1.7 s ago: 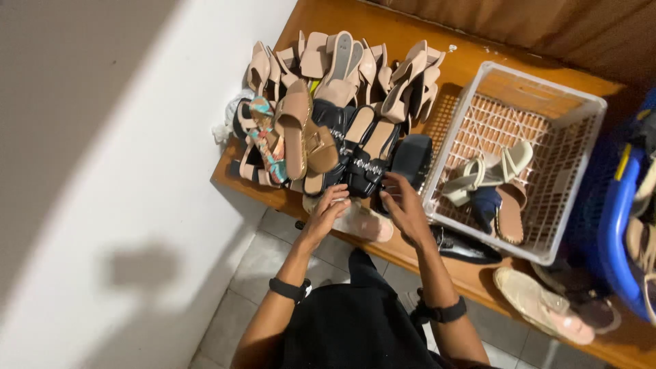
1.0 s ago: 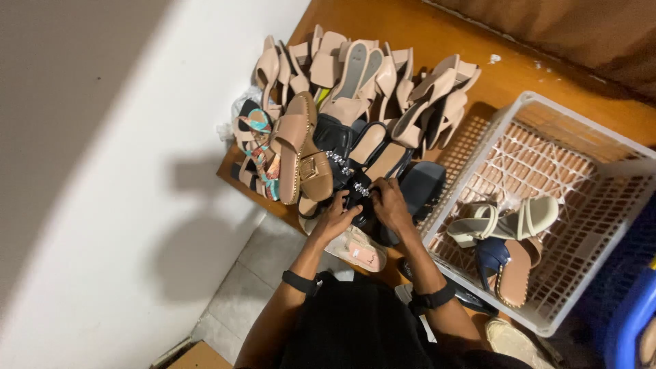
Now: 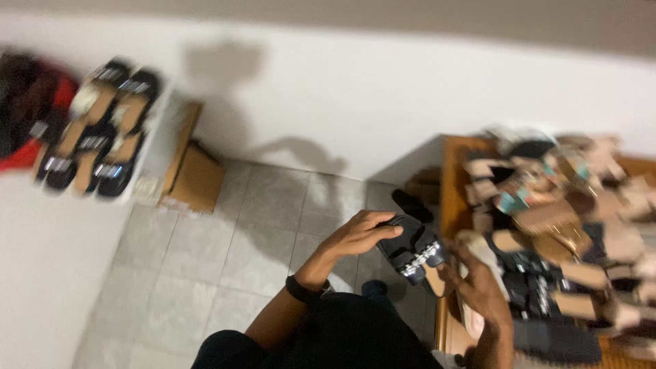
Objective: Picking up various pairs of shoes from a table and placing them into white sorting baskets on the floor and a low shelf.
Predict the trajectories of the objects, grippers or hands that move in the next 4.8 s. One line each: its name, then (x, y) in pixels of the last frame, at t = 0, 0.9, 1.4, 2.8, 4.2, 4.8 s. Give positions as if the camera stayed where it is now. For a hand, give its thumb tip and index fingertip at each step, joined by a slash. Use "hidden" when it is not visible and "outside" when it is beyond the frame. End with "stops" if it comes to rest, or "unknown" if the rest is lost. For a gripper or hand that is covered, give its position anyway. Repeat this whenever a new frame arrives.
black slide sandal with rhinestone strap: (418, 256) (130, 227) (37, 213) outside (54, 97) (43, 91)
left hand: (399, 229)/(394, 233) (66, 280)/(94, 263) (13, 249)/(2, 234) outside outside/(11, 105) outside/(2, 102)
right hand: (446, 266)/(455, 245) (135, 230)/(133, 229) (38, 219)/(46, 214) outside outside/(5, 90) outside

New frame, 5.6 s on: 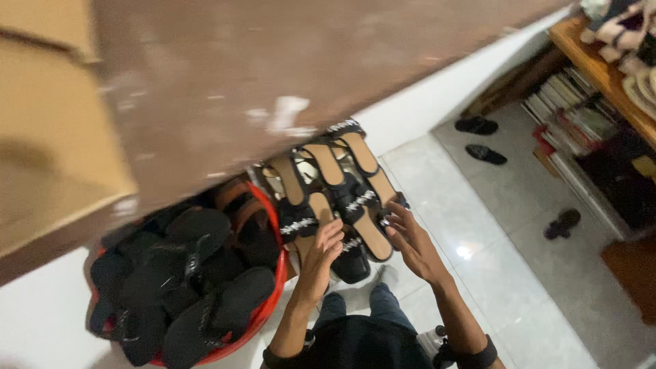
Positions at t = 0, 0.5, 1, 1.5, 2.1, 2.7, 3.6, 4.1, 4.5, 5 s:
black slide sandal with rhinestone strap: hidden outside outside outside outside outside outside outside outside (638, 69)
left hand: (337, 244)/(337, 221) (537, 254)/(528, 234) outside outside outside outside outside outside outside outside
right hand: (389, 228)/(388, 205) (585, 265)/(580, 242) outside outside outside outside outside outside outside outside

